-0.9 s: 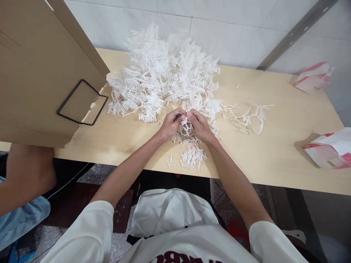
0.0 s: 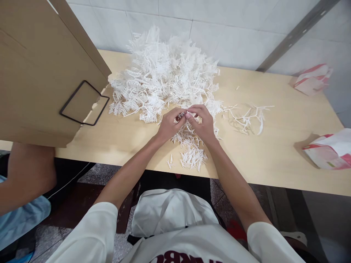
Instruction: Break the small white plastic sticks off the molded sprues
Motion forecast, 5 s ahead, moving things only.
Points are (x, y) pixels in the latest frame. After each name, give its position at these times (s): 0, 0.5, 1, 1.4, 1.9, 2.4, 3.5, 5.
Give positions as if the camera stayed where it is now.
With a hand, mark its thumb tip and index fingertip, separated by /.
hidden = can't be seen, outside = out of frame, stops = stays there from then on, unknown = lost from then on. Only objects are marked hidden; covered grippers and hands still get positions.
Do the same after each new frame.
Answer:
left hand: (187, 115)/(187, 115) (185, 118)/(188, 117) (187, 120)/(190, 119) (187, 115)/(187, 115) (187, 117)/(189, 116) (188, 118)/(189, 118) (184, 120)/(187, 122) (187, 112)/(184, 118)
right hand: (187, 115)/(186, 111) (190, 116)/(187, 116) (191, 122)/(192, 122) (197, 114)/(197, 113) (189, 117)/(190, 117) (193, 118)/(192, 119) (189, 121)/(186, 120) (187, 122)/(186, 121)

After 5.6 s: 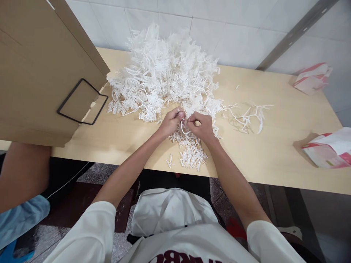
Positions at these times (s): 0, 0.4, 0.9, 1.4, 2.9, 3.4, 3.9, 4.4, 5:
white plastic branched sprue: (184, 123) (180, 114) (182, 113) (170, 106) (179, 112) (183, 107) (203, 107) (243, 93) (234, 105)
left hand: (187, 111)/(183, 118) (179, 106)/(180, 99) (176, 101)/(179, 100) (163, 93)/(166, 92) (180, 106)/(181, 101) (173, 99)/(174, 84) (165, 92)/(171, 93) (177, 112)/(178, 108) (175, 110)/(177, 108)
right hand: (190, 122)/(190, 125) (187, 116)/(185, 112) (193, 115)/(191, 103) (182, 125)/(184, 104) (185, 123)/(183, 107) (188, 113)/(185, 113) (208, 103)/(198, 104) (257, 89)/(250, 85) (220, 109)/(224, 102)

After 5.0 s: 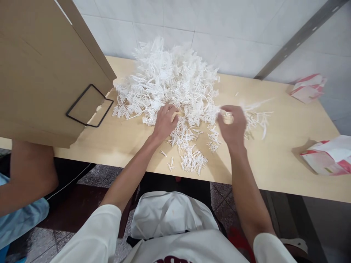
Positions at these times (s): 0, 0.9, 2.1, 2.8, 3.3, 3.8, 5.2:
white plastic branched sprue: (189, 113) (181, 112) (184, 121) (184, 122) (185, 123) stops
left hand: (177, 115)/(179, 113) (183, 119)/(179, 111) (185, 116)/(182, 117) (182, 119)/(180, 120) (183, 120)/(180, 124) (185, 118)/(182, 123) (189, 120)/(184, 121)
right hand: (220, 115)/(223, 109) (189, 117)/(187, 110) (188, 118)/(186, 113) (189, 117)/(185, 112) (192, 117)/(188, 115) (192, 114)/(189, 112) (191, 120)/(194, 124)

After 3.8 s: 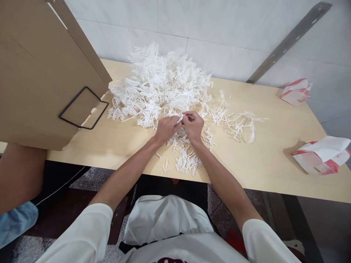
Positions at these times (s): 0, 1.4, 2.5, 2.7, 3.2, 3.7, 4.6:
left hand: (180, 120)/(177, 125) (183, 122)/(179, 123) (178, 118)/(178, 117) (180, 119)/(180, 117) (178, 120)/(180, 118) (179, 122)/(180, 121) (179, 118)/(180, 115)
right hand: (186, 116)/(184, 114) (186, 122)/(188, 126) (194, 115)/(193, 117) (185, 116)/(185, 118) (182, 122)/(182, 119) (186, 123)/(184, 122) (184, 120)/(180, 114)

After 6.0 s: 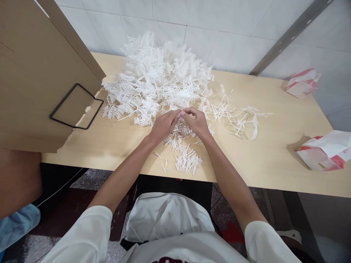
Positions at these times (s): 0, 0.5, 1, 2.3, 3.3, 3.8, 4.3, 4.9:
left hand: (180, 116)/(182, 112) (179, 117)/(181, 112) (179, 121)/(182, 116) (177, 116)/(176, 116) (176, 117)/(179, 115) (177, 119)/(178, 118) (179, 117)/(180, 114) (177, 118)/(182, 116)
right hand: (181, 112)/(181, 114) (181, 115)/(180, 115) (183, 119)/(185, 119) (187, 117)/(186, 116) (181, 115)/(183, 118) (183, 121)/(185, 119) (181, 116)/(183, 117) (185, 119)/(185, 120)

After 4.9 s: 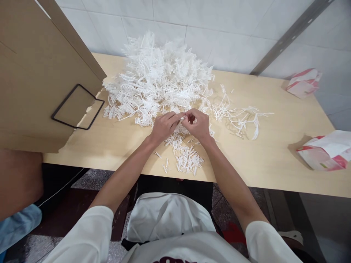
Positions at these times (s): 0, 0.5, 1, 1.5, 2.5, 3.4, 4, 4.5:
left hand: (178, 118)/(183, 116) (179, 117)/(180, 115) (180, 118)/(181, 115) (181, 119)/(183, 116) (178, 114)/(177, 112) (178, 118)/(181, 115) (182, 121)/(182, 120) (180, 118)/(178, 117)
right hand: (186, 119)/(186, 120) (183, 116)/(182, 118) (184, 117)/(182, 118) (185, 116)/(182, 119) (182, 115)/(185, 111) (182, 118)/(182, 118) (184, 120)/(187, 123) (181, 118)/(184, 121)

